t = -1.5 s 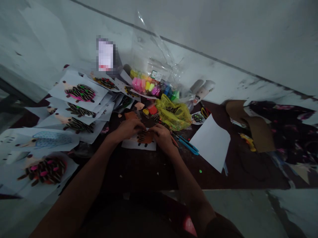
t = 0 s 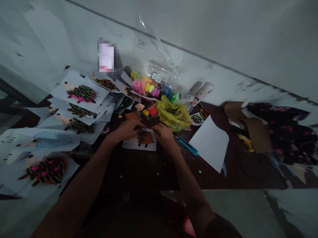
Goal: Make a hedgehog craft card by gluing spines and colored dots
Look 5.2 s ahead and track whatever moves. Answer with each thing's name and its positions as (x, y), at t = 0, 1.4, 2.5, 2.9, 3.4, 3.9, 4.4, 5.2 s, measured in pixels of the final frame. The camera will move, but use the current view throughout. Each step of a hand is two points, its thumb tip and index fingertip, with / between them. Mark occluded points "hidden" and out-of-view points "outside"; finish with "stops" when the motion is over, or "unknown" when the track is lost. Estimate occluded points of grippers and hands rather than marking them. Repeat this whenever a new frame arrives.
small dark spine stick: hidden (158, 118) (148, 130) (147, 130) (147, 130) hidden hidden hidden
small dark spine stick: hidden hidden hidden hidden hidden hidden (160, 122) (149, 132)
right hand: (153, 130)/(149, 129) (159, 119)/(156, 118) (150, 131)/(146, 131) (148, 132)/(146, 132) (149, 130)/(148, 130) (151, 119)/(152, 119) (160, 123)/(157, 123) (152, 133)/(147, 132)

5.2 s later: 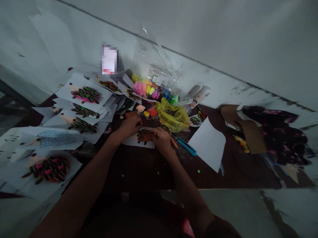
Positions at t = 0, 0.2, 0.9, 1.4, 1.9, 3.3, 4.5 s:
small dark spine stick: hidden hidden hidden hidden (155, 119) (148, 134) hidden
right hand: (152, 134)/(147, 132) (151, 133)/(147, 132) (150, 133)/(147, 133) (151, 120)/(149, 120) (155, 119)/(153, 119) (149, 134)/(146, 135) (157, 124)/(156, 125)

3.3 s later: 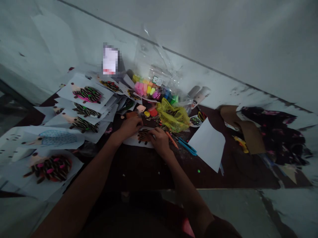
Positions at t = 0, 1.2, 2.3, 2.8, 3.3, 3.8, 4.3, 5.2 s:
small dark spine stick: hidden (159, 123) (151, 131) (150, 132) (150, 132) hidden hidden hidden
small dark spine stick: hidden hidden hidden hidden hidden hidden (155, 119) (157, 127)
right hand: (149, 134)/(146, 135) (158, 124)/(157, 125) (154, 132)/(150, 132) (153, 132)/(149, 132) (153, 131)/(150, 131) (157, 120)/(156, 121) (155, 120)/(155, 120) (160, 129)/(156, 128)

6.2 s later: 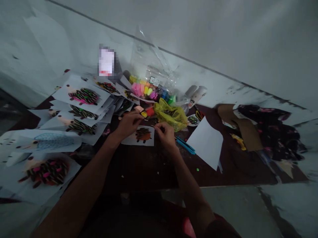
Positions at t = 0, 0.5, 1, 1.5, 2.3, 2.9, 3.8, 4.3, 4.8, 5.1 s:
small dark spine stick: (153, 126) (146, 121) (149, 120) (150, 127) (148, 132) (148, 133) hidden hidden hidden hidden
small dark spine stick: hidden hidden hidden hidden hidden hidden hidden (158, 126) (152, 130) (150, 134)
left hand: (141, 120)/(144, 120) (147, 124)/(147, 123) (144, 121)/(145, 121) (146, 124)/(148, 124) (138, 125)/(143, 128) stops
right hand: (155, 126)/(154, 129) (146, 120)/(145, 122) (152, 120)/(150, 120) (153, 129)/(150, 130) (151, 133)/(148, 134) (150, 133)/(148, 134) (159, 120)/(157, 120) (160, 127)/(157, 125) (154, 132)/(149, 130) (152, 134)/(149, 135)

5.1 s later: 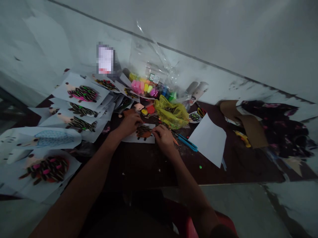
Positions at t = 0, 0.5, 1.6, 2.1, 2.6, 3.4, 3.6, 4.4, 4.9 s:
right hand: (153, 131)/(150, 132) (151, 130)/(149, 131) (150, 131)/(148, 131) (159, 122)/(157, 125) (156, 119)/(154, 118) (151, 131)/(149, 132) (150, 132)/(146, 132) (148, 131)/(147, 133) (147, 130)/(147, 133)

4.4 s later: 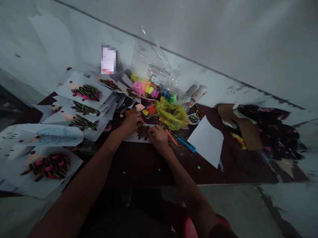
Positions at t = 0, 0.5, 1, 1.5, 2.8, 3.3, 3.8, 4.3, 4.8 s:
right hand: (148, 131)/(147, 133) (148, 130)/(147, 133) (152, 125)/(150, 126) (148, 115)/(146, 115) (149, 134)/(146, 133) (148, 133)/(145, 133) (147, 133)/(145, 134) (154, 120)/(152, 121) (152, 115)/(150, 116)

